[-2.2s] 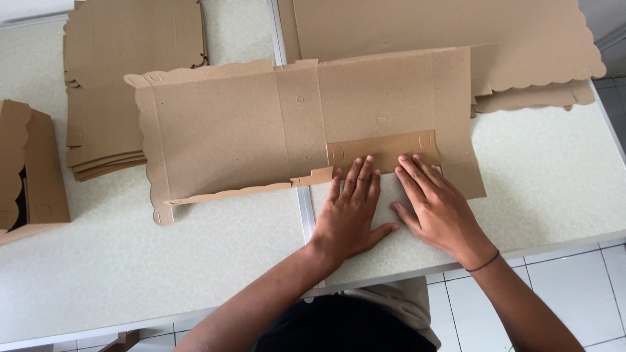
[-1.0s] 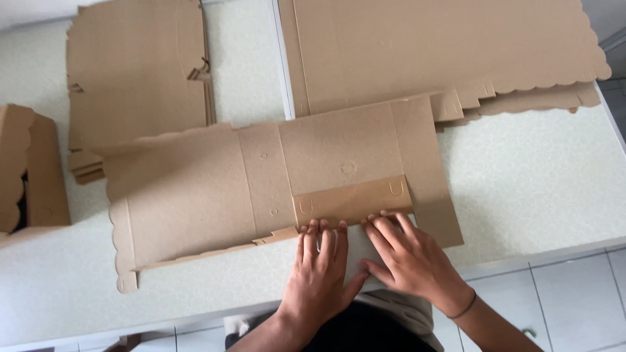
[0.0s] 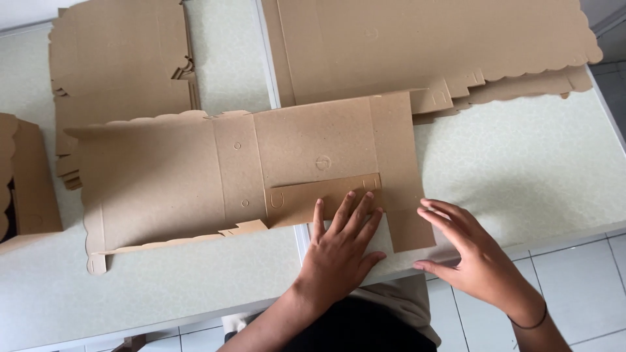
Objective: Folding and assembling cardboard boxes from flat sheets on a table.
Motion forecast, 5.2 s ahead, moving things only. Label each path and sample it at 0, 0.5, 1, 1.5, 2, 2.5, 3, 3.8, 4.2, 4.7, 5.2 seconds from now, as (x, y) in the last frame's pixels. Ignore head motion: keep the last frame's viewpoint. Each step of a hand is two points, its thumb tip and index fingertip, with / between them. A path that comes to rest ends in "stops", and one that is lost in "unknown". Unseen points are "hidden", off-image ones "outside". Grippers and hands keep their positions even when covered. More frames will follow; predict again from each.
brown cardboard box blank with scalloped edges: (245, 173) (240, 172) (237, 168) (235, 168) (231, 172) (229, 176) (228, 176) (233, 175) (310, 179) (305, 180) (291, 185)
left hand: (385, 254)/(379, 209) (390, 261)/(390, 214) (397, 217)/(381, 216) (376, 243)/(382, 210) (381, 242)/(378, 199) (381, 248)/(381, 196) (377, 249)/(379, 196) (181, 260)/(173, 250) (223, 321)/(211, 276) (209, 301)/(206, 295) (200, 305)/(200, 296)
right hand: (416, 267)/(418, 210) (460, 232)/(455, 206) (410, 230)/(405, 197) (403, 208)/(411, 169) (382, 230)/(385, 200) (377, 245)/(383, 202) (378, 222)/(382, 204) (397, 192)/(397, 195) unknown

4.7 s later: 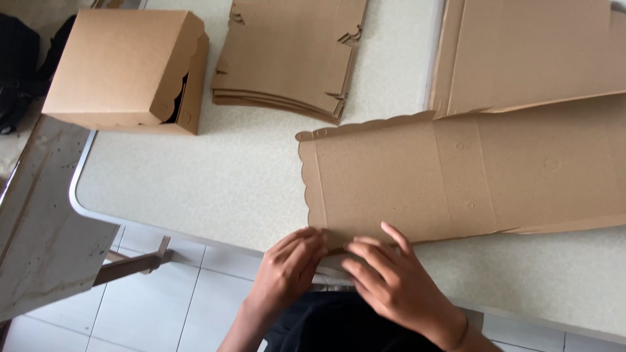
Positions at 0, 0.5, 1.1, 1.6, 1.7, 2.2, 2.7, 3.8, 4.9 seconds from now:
brown cardboard box blank with scalloped edges: (468, 177) (455, 177) (456, 175) (468, 199) (463, 197) (435, 168) (427, 166) (426, 138) (426, 134)
left hand: (322, 249)/(322, 241) (312, 248)/(317, 240) (321, 253)/(305, 223) (300, 169)/(305, 168) (297, 141)/(300, 145) (330, 13)/outside (389, 276)/(400, 206) (367, 297)/(368, 264) (404, 276)/(429, 229)
right hand: (354, 272)/(347, 262) (341, 254)/(319, 239) (400, 241)/(405, 230) (423, 287)/(410, 239) (446, 297)/(434, 238) (429, 313)/(430, 245) (473, 275)/(496, 220) (456, 321)/(443, 272) (405, 293)/(418, 238)

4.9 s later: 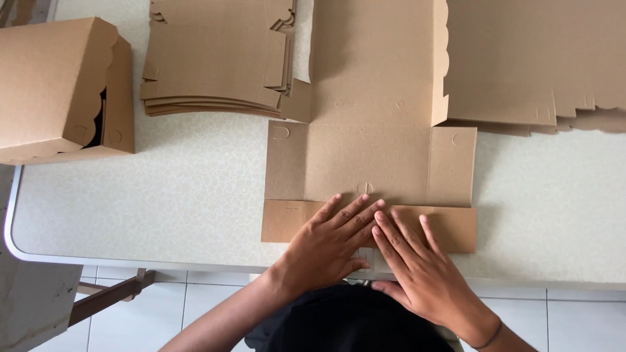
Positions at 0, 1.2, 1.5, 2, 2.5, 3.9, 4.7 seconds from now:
brown cardboard box blank with scalloped edges: (370, 117) (372, 120) (374, 122) (371, 163) (393, 104) (382, 86) (367, 82)
left hand: (371, 264)/(386, 214) (340, 278)/(330, 226) (333, 268)/(333, 222) (262, 187)/(309, 179) (293, 158)/(285, 161) (363, 167)/(367, 114) (343, 157)/(368, 131)
right hand: (373, 282)/(375, 225) (409, 266)/(423, 224) (397, 258)/(407, 222) (464, 332)/(449, 323) (438, 217)/(449, 212) (448, 153)/(455, 125) (412, 160)/(401, 134)

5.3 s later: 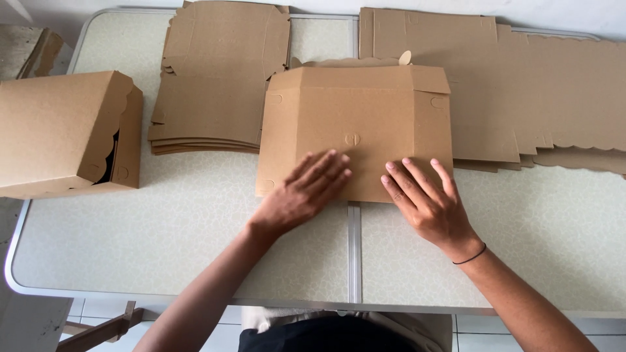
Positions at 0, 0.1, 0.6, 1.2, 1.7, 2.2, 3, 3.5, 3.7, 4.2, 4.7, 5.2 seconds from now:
brown cardboard box blank with scalloped edges: (355, 132) (356, 132) (360, 138) (356, 203) (373, 189) (352, 195) (336, 196) (325, 196) (324, 202) (314, 194) (294, 167) (293, 169)
left hand: (336, 190)/(351, 173) (325, 187)/(340, 168) (310, 187)/(270, 133) (245, 243)/(261, 257) (217, 228)/(211, 189) (260, 271)/(312, 259) (320, 246)/(331, 215) (307, 233)/(339, 213) (316, 242)/(340, 218) (296, 222)/(331, 207) (272, 201)/(307, 200) (221, 196)/(295, 193)
right hand: (395, 194)/(383, 178) (396, 196)/(386, 180) (421, 179)/(459, 136) (462, 245)/(425, 240) (356, 284)/(336, 264) (540, 196)/(563, 164) (437, 326)/(506, 259) (301, 291)/(333, 256) (298, 277)/(317, 234) (321, 270)/(332, 218) (328, 252)/(329, 211) (349, 190)/(365, 157)

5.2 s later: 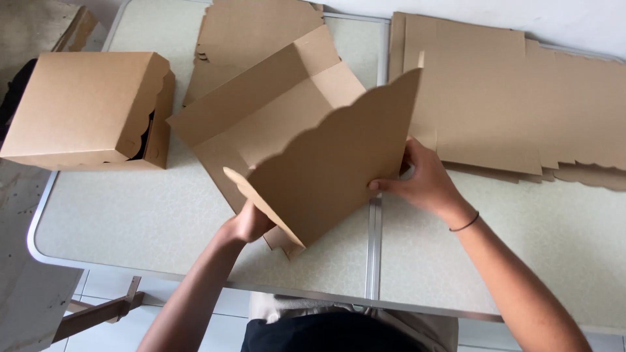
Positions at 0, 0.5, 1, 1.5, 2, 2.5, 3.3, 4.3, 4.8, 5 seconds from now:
brown cardboard box blank with scalloped edges: (318, 161) (297, 152) (296, 150) (298, 154) (302, 153) (318, 173) (326, 202) (326, 169) (315, 159) (317, 158)
left hand: (249, 180)/(316, 186) (288, 229)/(237, 198) (350, 237)/(330, 190) (350, 240)/(329, 192) (309, 161)/(275, 109) (339, 216)/(366, 184) (384, 264)/(359, 224) (336, 307)/(335, 306) (313, 285)/(322, 292) (316, 275)/(331, 270)
right hand: (371, 186)/(387, 156) (349, 177)/(385, 135) (339, 220)/(326, 181) (347, 228)/(340, 176) (369, 210)/(381, 148) (404, 215)/(413, 185) (400, 257)/(397, 210) (378, 291)/(373, 284) (353, 283)/(353, 279) (351, 277)/(359, 274)

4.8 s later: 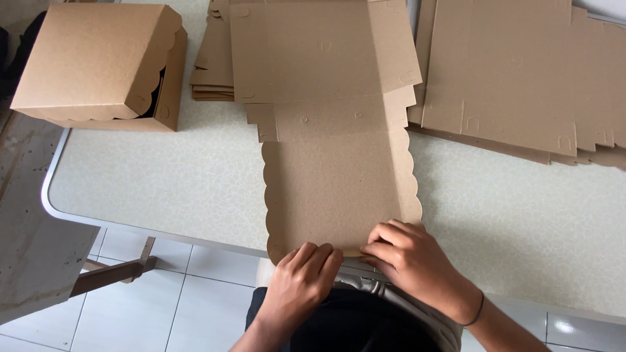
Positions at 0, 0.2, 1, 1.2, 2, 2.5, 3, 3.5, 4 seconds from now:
brown cardboard box blank with scalloped edges: (333, 124) (334, 123) (335, 116) (338, 115) (333, 113) (334, 112) (335, 115) (413, 201) (423, 219)
left hand: (323, 252)/(332, 261) (326, 244)/(342, 240) (333, 238)/(338, 231) (340, 256)/(348, 222) (305, 233)/(302, 229) (355, 259)/(347, 207) (318, 252)/(323, 263) (268, 181)/(243, 143) (275, 197)/(259, 162)
right hand: (364, 254)/(364, 250) (362, 249)/(370, 247) (356, 229)/(371, 227) (356, 227)/(362, 220) (356, 223)/(364, 223) (354, 222)/(358, 216) (378, 243)/(379, 247) (600, 218)/(587, 211) unknown

